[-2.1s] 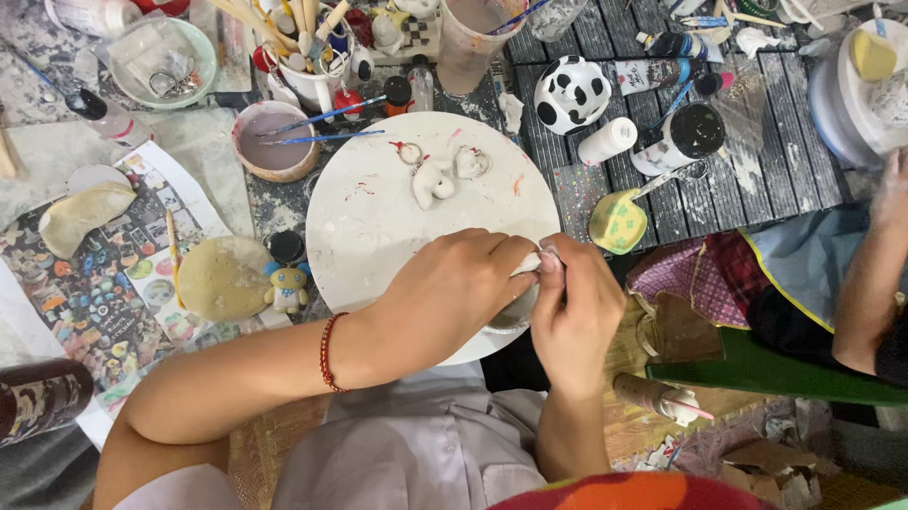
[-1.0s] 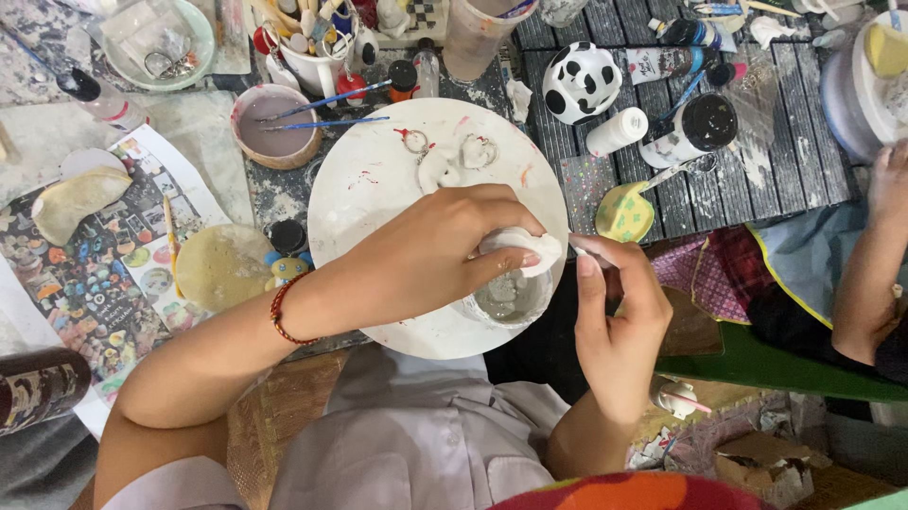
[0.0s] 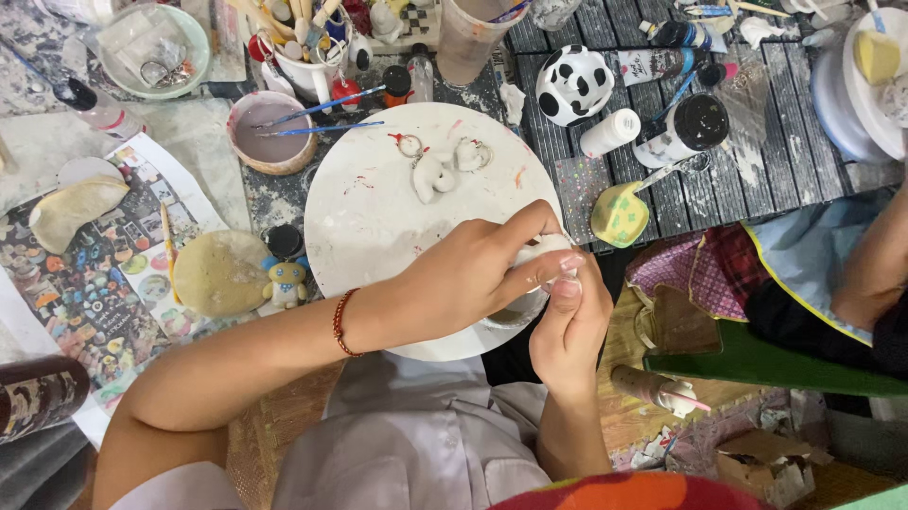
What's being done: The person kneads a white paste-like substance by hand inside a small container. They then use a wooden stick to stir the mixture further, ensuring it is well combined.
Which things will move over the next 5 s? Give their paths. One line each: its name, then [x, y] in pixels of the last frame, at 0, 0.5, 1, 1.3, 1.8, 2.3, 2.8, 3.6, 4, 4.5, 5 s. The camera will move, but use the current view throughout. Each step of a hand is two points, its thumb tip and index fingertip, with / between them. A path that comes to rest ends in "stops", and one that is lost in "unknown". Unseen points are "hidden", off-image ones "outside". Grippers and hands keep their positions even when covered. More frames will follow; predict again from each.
white clay piece: [545, 251] [543, 245] [545, 213] [557, 244] [542, 249] [536, 236] [533, 237] [532, 269] [535, 259] [526, 277] [525, 274]
left hand: [566, 269]/[546, 242] [557, 262]/[544, 223] [549, 227]/[527, 200] [563, 251]/[545, 229] [558, 260]/[554, 239] [545, 247]/[521, 223] [539, 251]/[517, 226] [538, 284]/[528, 260] [544, 278]/[527, 248] [529, 295]/[526, 267] [526, 299]/[520, 264]
right hand: [568, 277]/[547, 259] [546, 268]/[548, 260] [524, 284]/[552, 249] [597, 257]/[568, 253] [576, 253]/[564, 266] [534, 265]/[544, 261] [512, 280]/[531, 281] [564, 250]/[559, 251] [564, 242]/[567, 258] [553, 249]/[557, 274] [545, 253]/[556, 274]

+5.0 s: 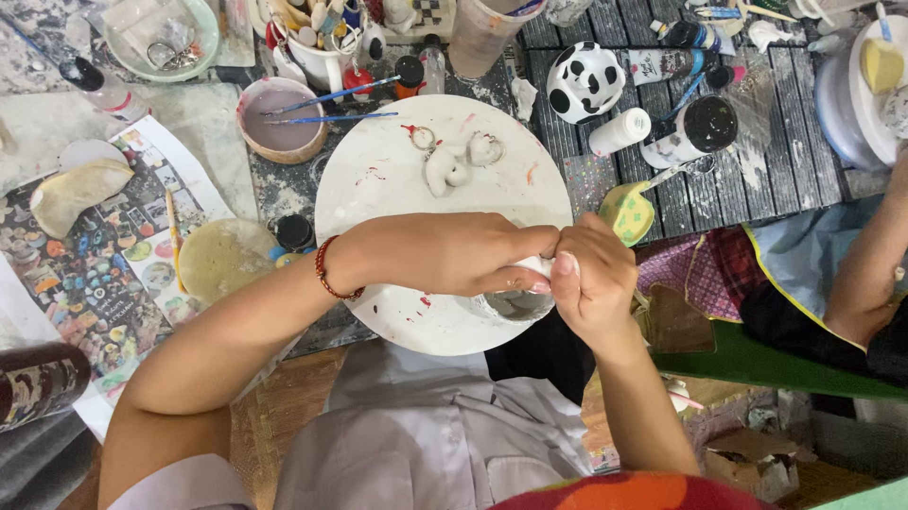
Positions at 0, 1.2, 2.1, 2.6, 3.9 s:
white clay piece: [535, 269] [528, 245] [528, 260] stops
left hand: [536, 294]/[529, 258] [525, 264]/[507, 235] [521, 278]/[512, 248] [521, 279]/[513, 250] [519, 270]/[513, 245]
right hand: [556, 248]/[565, 270] [526, 287]/[541, 275] [531, 274]/[546, 266] [522, 284]/[526, 277] [539, 270]/[549, 258]

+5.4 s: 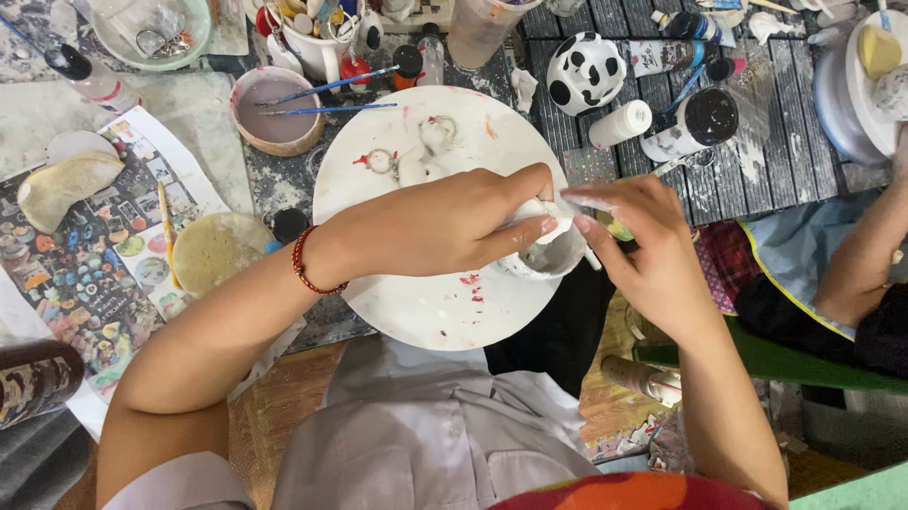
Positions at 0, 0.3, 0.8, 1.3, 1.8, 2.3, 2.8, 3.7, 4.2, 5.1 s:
white clay piece: [545, 220] [542, 239] [543, 240] [528, 251] [520, 240] [522, 237] [528, 239] [531, 241] [547, 250] [562, 233]
left hand: [551, 233]/[539, 210] [551, 254]/[535, 234] [546, 251]/[521, 234] [522, 265]/[498, 249] [513, 247]/[487, 235] [519, 243]/[490, 232] [527, 243]/[502, 231] [532, 247]/[506, 231] [553, 262]/[521, 242] [570, 244]/[560, 223]
right hand: [579, 227]/[572, 196] [568, 249]/[573, 224] [562, 230]/[558, 247] [538, 267]/[551, 256] [518, 275]/[530, 269] [513, 278]/[543, 279] [536, 279]/[538, 266] [546, 309]/[534, 285] [580, 258]/[572, 256] [602, 213]/[580, 246]

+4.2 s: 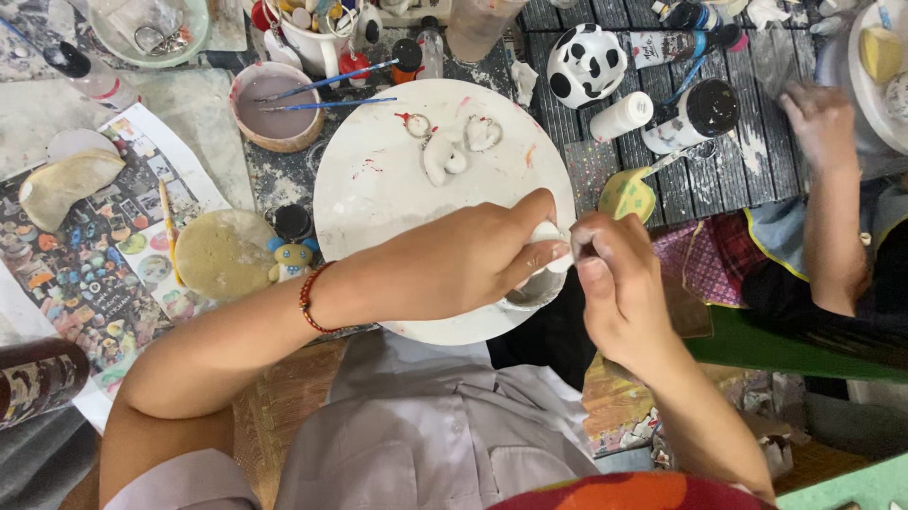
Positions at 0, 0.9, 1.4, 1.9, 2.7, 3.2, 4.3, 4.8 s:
white clay piece: [552, 245] [566, 228] [552, 237] stops
left hand: [558, 257]/[526, 237] [574, 238]/[564, 218] [557, 243]/[527, 231] [559, 244]/[532, 229] [560, 242]/[534, 230] [558, 239]/[533, 224] stops
right hand: [585, 252]/[577, 251] [606, 207]/[584, 240] [570, 233]/[577, 253] [541, 278]/[570, 258] [554, 262]/[559, 251] [560, 267]/[559, 248] [556, 273]/[561, 255] [548, 279]/[559, 262]

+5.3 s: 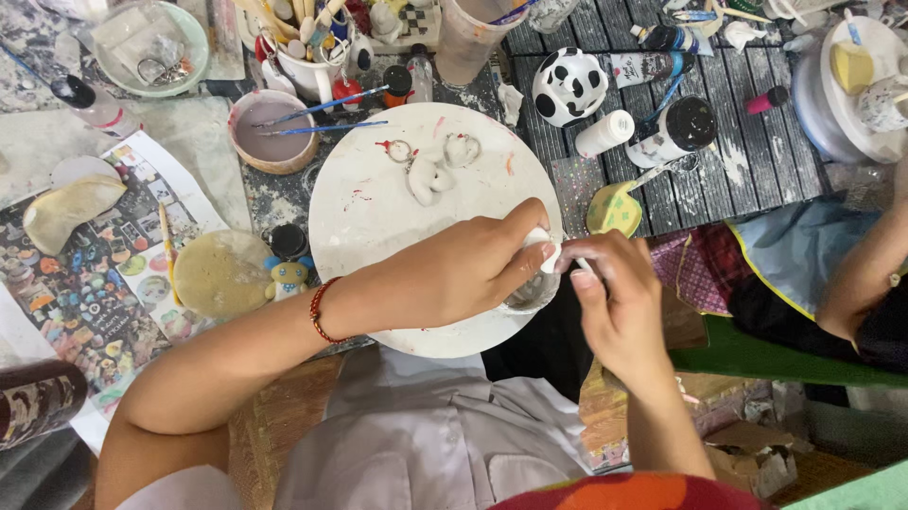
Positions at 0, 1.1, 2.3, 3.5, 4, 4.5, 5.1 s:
white clay piece: [543, 249] [546, 232] [531, 246] [543, 241] [526, 237] [523, 237] [522, 249]
thin white stick: [585, 266] hidden [573, 229] hidden hidden hidden hidden
left hand: [543, 255]/[528, 243] [550, 241]/[531, 238] [518, 264]/[517, 240] [544, 258]/[547, 238] [531, 252]/[525, 233] [528, 246]/[521, 225] [536, 267]/[531, 250]
right hand: [574, 264]/[565, 258] [569, 221]/[551, 239] [551, 258]/[573, 258] [556, 243]/[562, 244] [539, 248]/[550, 246] [529, 273]/[534, 249] [547, 264]/[556, 239]

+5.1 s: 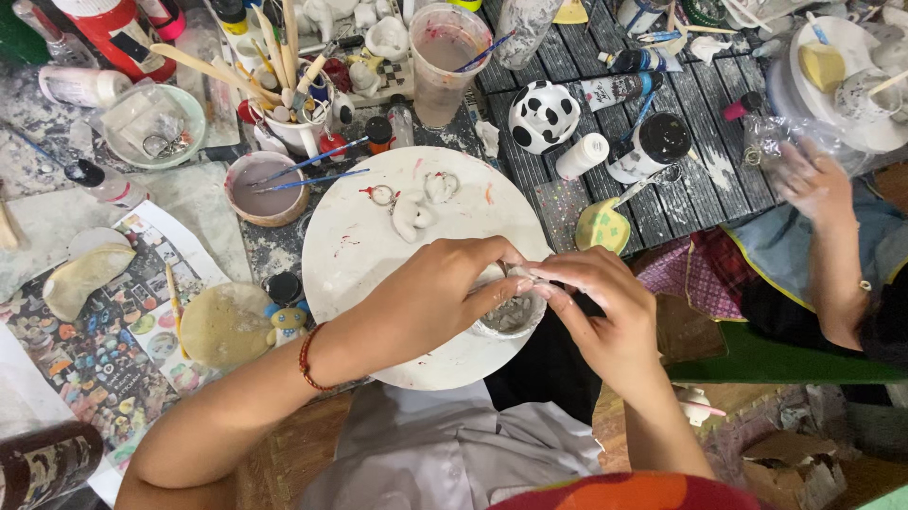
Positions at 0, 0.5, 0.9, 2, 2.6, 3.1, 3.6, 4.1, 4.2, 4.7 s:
white clay piece: [508, 275] [509, 280] [526, 278] [527, 273] [517, 281] [527, 279] [533, 287] [526, 276] stops
left hand: [522, 292]/[517, 275] [512, 288]/[509, 277] [521, 292]/[510, 269] [491, 302]/[508, 266] [500, 297]/[494, 278] [517, 292]/[504, 275] [527, 307]/[518, 286] [526, 291]/[516, 284] [528, 291]/[519, 283] [527, 297]/[512, 288]
right hand: [536, 287]/[539, 262] [526, 295]/[533, 273] [535, 292]/[538, 262] [537, 282]/[539, 260] [527, 296]/[531, 266] [531, 290]/[532, 261] [540, 277]/[540, 285] [546, 259]/[542, 274] [551, 256]/[543, 273] [549, 259]/[535, 277]

